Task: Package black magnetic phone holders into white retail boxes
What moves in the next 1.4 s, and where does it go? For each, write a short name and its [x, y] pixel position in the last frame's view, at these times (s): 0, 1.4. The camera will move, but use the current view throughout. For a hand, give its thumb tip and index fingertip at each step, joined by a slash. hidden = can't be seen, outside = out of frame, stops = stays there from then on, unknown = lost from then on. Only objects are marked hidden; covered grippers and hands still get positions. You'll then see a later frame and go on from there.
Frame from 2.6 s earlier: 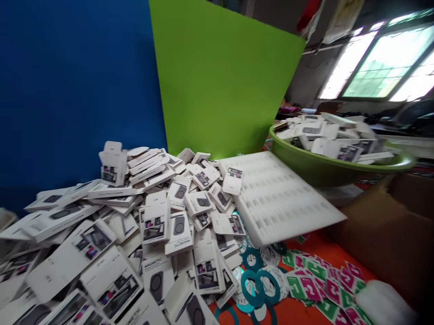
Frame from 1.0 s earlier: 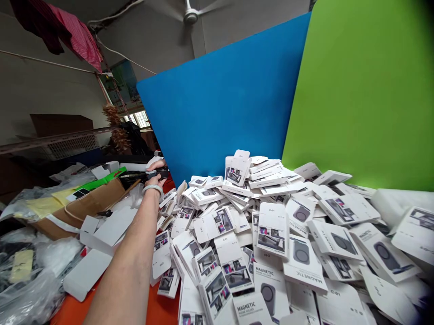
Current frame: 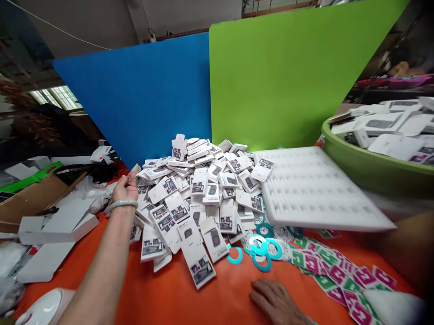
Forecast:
left hand: [126, 177]/[123, 177] outside

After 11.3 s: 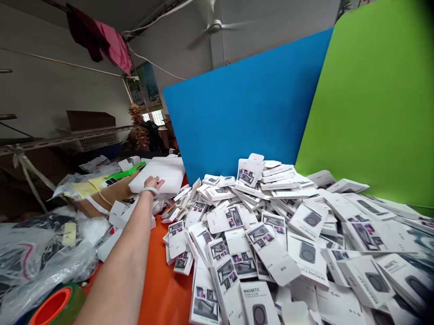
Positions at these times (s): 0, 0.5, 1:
white slotted foam tray: [160, 174] [161, 178] [132, 254]
left hand: [157, 168]/[155, 166] [153, 155]/[153, 155] outside

